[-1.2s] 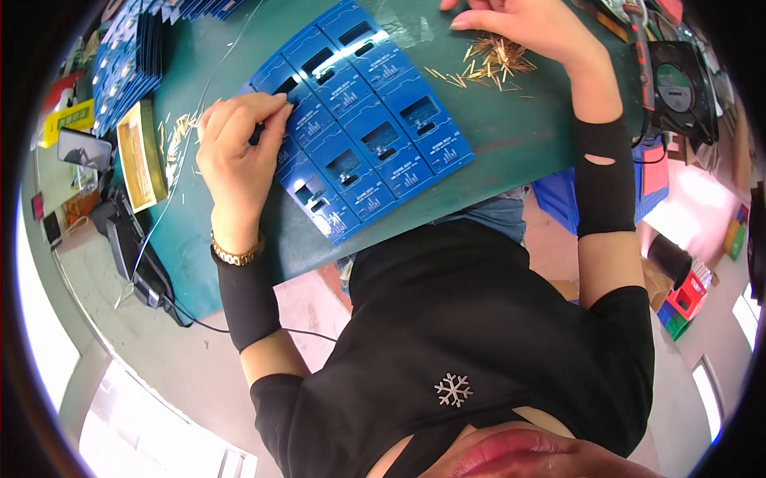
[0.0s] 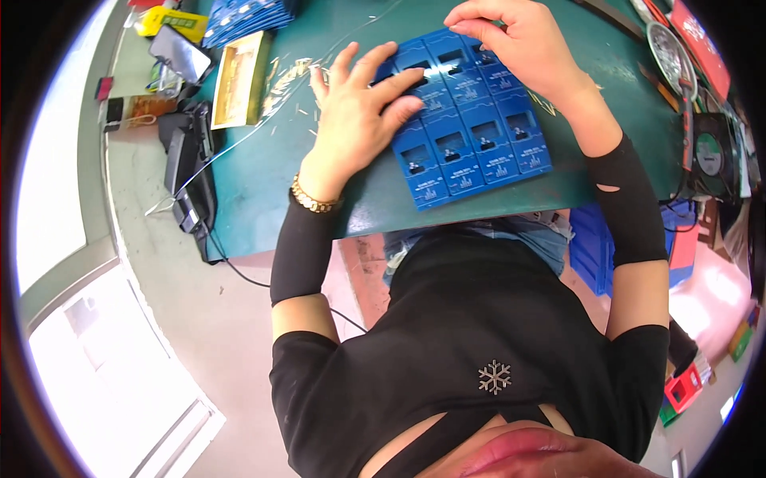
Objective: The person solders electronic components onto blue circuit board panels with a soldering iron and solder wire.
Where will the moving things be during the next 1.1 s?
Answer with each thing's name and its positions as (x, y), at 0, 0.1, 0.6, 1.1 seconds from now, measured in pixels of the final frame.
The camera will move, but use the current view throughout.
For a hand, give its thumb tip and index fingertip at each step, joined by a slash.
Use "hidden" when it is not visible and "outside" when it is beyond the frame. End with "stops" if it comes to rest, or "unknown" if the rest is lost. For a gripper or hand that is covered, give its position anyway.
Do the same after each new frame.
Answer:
left hand: (414, 106)/(414, 74) (427, 116)/(422, 74) (389, 90)/(375, 57) (316, 57)/(309, 55)
right hand: (462, 29)/(452, 22) (457, 35)/(452, 29) (459, 51)/(455, 47) (458, 50)/(460, 49)

